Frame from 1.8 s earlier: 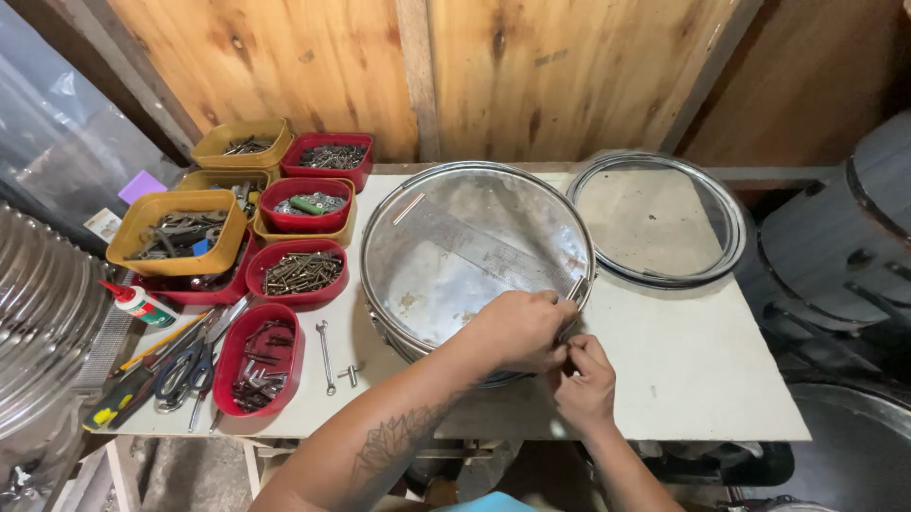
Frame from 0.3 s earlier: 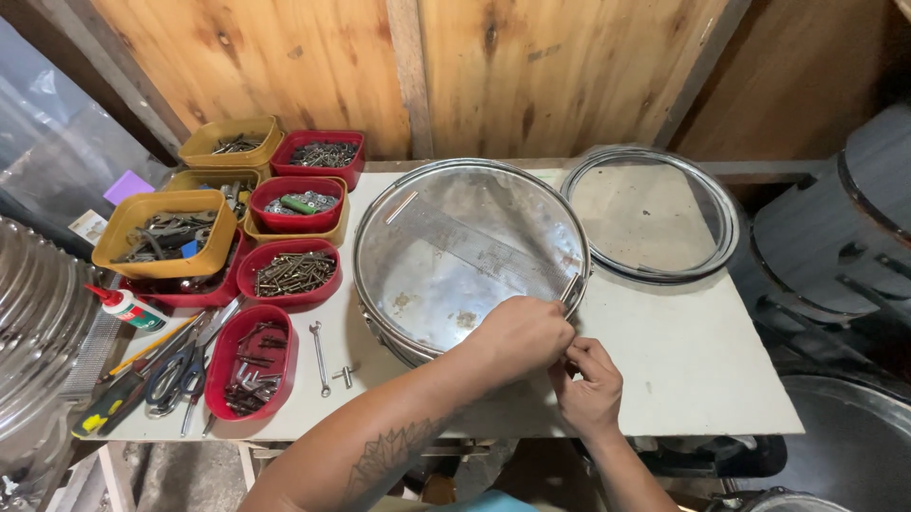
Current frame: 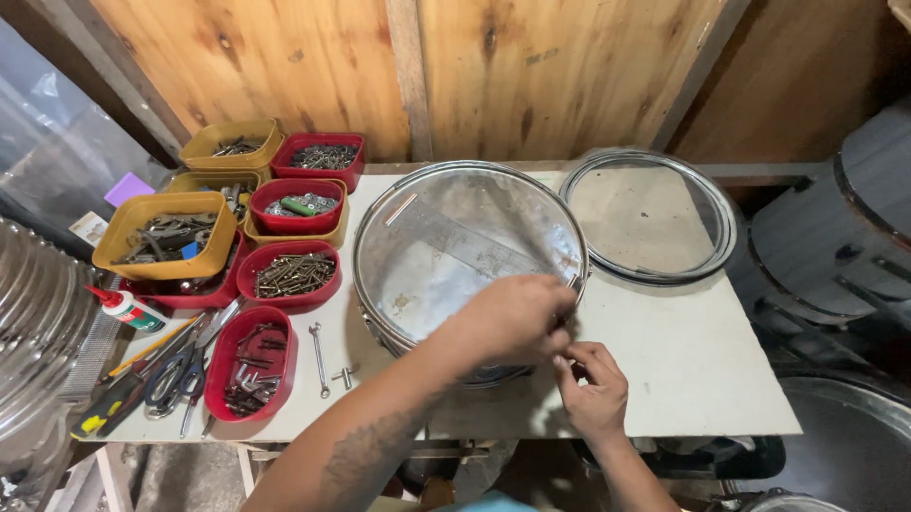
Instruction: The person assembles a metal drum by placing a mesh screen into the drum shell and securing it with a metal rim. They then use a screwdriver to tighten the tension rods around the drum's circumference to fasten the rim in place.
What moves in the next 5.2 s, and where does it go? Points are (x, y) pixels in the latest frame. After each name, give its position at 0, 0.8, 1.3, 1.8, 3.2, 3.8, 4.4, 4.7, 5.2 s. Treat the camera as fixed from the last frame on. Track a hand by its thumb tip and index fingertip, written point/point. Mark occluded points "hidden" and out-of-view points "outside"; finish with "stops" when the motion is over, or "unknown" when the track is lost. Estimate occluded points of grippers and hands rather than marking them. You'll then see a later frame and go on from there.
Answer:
chrome drum rim with snare wires: (471, 260) (471, 260) (471, 260) (462, 254) (538, 213) (558, 200) (544, 208) (535, 214) (571, 219)
stained translucent drumhead: (470, 265) (470, 265) (470, 265) (463, 259) (541, 219) (485, 216) (495, 212) (502, 219) (515, 226)
left hand: (564, 337)/(560, 322) (262, 320)/(243, 331) (359, 272)/(358, 288) (357, 255)/(355, 268) (516, 191)/(504, 206) (431, 199)/(433, 187) (420, 206)/(424, 204) (440, 206)/(437, 202) (496, 221)/(487, 221)
right hand: (559, 359)/(558, 351) (601, 331)/(600, 323) (609, 335)/(615, 325) (587, 293)/(588, 286) (493, 358)/(537, 361) (496, 356)/(522, 358) (485, 358)/(508, 352) (539, 313)/(539, 291) (604, 72)/(595, 47)

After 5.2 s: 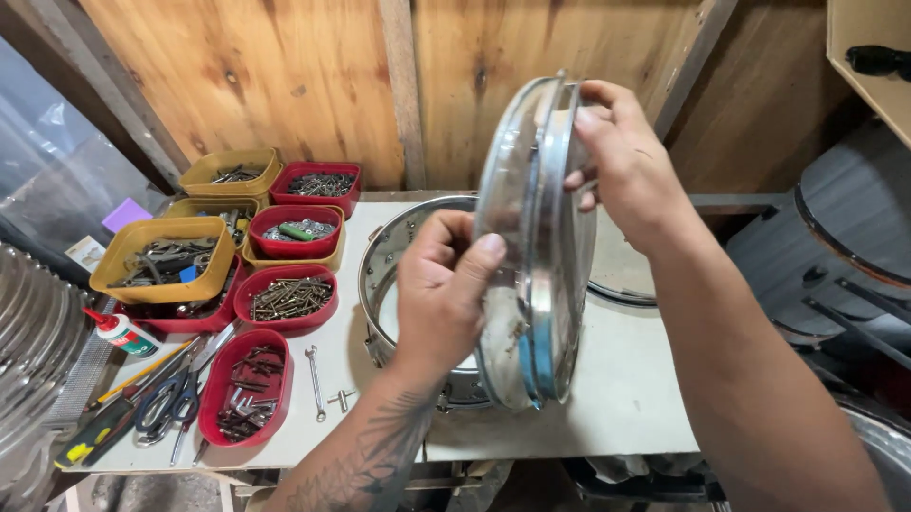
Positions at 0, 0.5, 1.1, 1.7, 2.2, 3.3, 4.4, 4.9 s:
chrome drum rim with snare wires: (561, 239) (600, 239) (591, 239) (633, 229) (627, 224) (613, 232) (608, 236) (606, 235)
stained translucent drumhead: (515, 242) (556, 243) (553, 241) (574, 242) (422, 252) (288, 300) (220, 395) (206, 395)
left hand: (495, 240)/(486, 241) (549, 245)/(540, 246) (543, 240)/(529, 243) (560, 239)/(550, 242) (311, 246)/(315, 232) (112, 364)/(130, 361) (163, 379)/(170, 354) (207, 383)/(213, 369)
right hand: (585, 112)/(576, 91) (601, 158)/(601, 96) (565, 213)/(585, 101) (631, 168)/(642, 105) (669, 176)/(646, 93) (643, 197)/(627, 100) (640, 199)/(621, 99) (628, 196)/(617, 101)

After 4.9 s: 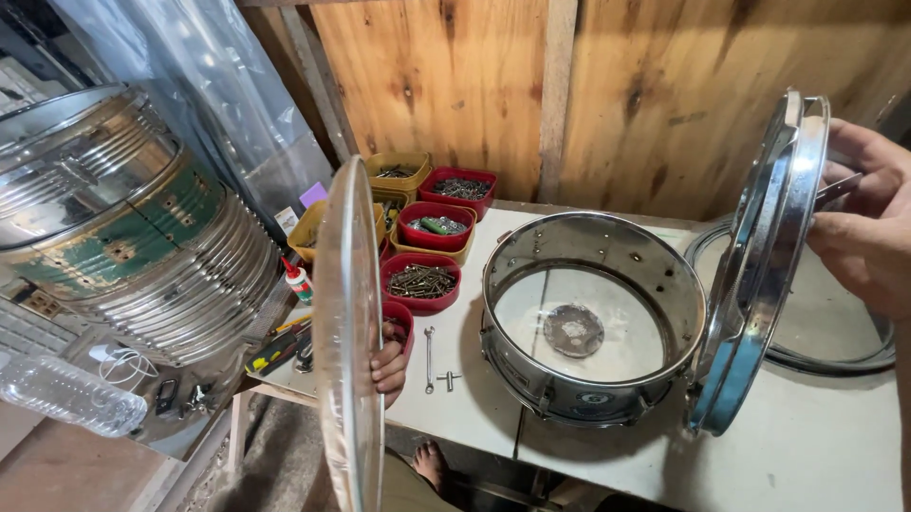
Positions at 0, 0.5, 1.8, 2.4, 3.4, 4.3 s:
chrome drum rim with snare wires: (757, 263) (759, 266) (706, 266) (735, 267) (739, 258) (795, 261)
stained translucent drumhead: (350, 341) (457, 377) outside outside outside outside
left hand: (351, 334)/(356, 324) (298, 319)/(313, 335) outside (872, 435)/(882, 440) unknown
right hand: (793, 223)/(795, 123) (801, 228)/(792, 127) (746, 254)/(715, 138) (775, 271)/(743, 149) (772, 269)/(733, 153) (903, 293)/outside

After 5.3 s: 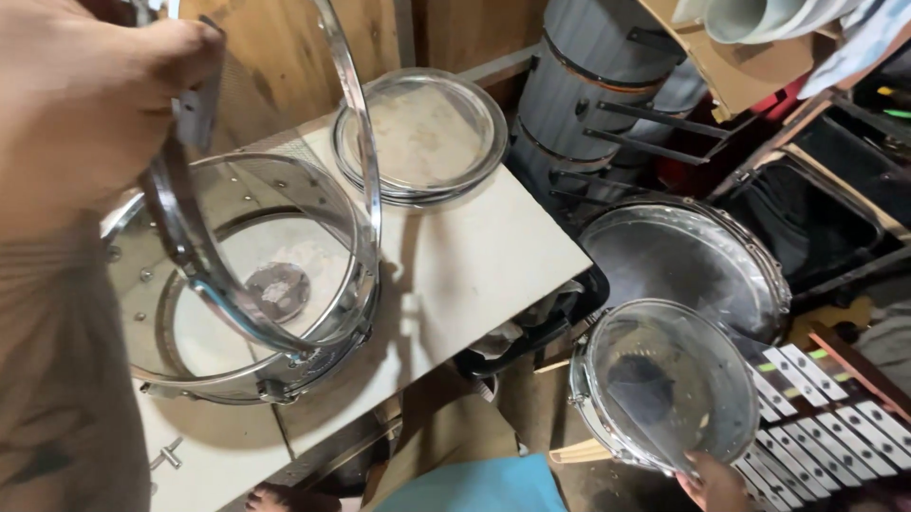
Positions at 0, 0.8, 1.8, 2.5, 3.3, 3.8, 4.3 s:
chrome drum rim with snare wires: (263, 164) (257, 155) (258, 159) (259, 156) (242, 149) (239, 151) (217, 140)
clear plastic sheet: (676, 373) (697, 346) (678, 376) (677, 361) (676, 359) (677, 170) (439, 3)
left hand: (193, 54)/(145, 90) (183, 51)/(172, 96) (183, 51)/outside (197, 48)/outside (178, 56)/(135, 18) (181, 51)/outside (168, 68)/(121, 3)
right hand: (711, 459)/(693, 475) (730, 439)/(734, 426) (609, 434)/(614, 394) (588, 409)/(605, 381) (640, 397)/(642, 383) (706, 115)/(717, 104) (452, 38)/(439, 16)

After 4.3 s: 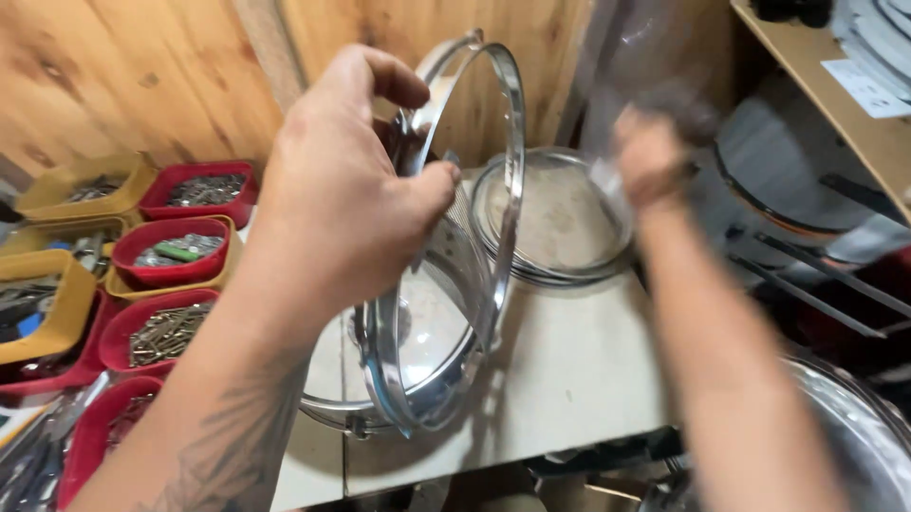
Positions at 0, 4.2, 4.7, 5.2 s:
chrome drum rim with snare wires: (444, 235) (388, 278) (389, 270) (398, 246)
clear glossy drumhead: hidden outside (405, 115) (360, 247)
clear plastic sheet: (633, 107) hidden hidden (548, 201)
left hand: (433, 168)/(420, 110) (410, 223)/(392, 180) (410, 239)/(390, 201) (411, 184)/(384, 141)
right hand: (634, 141)/(628, 118) outside (535, 145)/(534, 140) (505, 206)/(499, 205)

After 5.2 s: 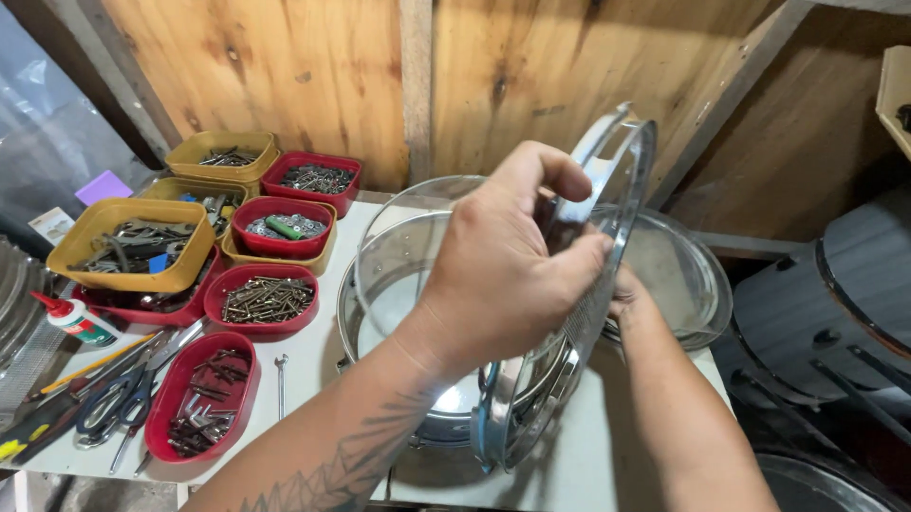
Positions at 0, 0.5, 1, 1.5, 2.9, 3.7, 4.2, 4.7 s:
chrome drum rim with snare wires: (569, 292) (544, 279) (474, 285) (481, 276) (462, 288) (459, 316) stops
clear glossy drumhead: (463, 270) (464, 318) (455, 320) stops
left hand: (598, 240)/(583, 197) (554, 198)/(532, 165) (421, 183)/(392, 161) (419, 184)/(391, 162) (368, 222)/(352, 199) (350, 305)/(316, 291) (344, 341)/(324, 334) (342, 333)/(331, 324)
right hand: (594, 260)/(588, 258) (572, 274)/(567, 281) (578, 287)/(576, 289) (593, 278)/(586, 289) (574, 270)/(573, 274) (563, 273)/(563, 275) (570, 283)/(573, 284) (565, 295)/(571, 293)

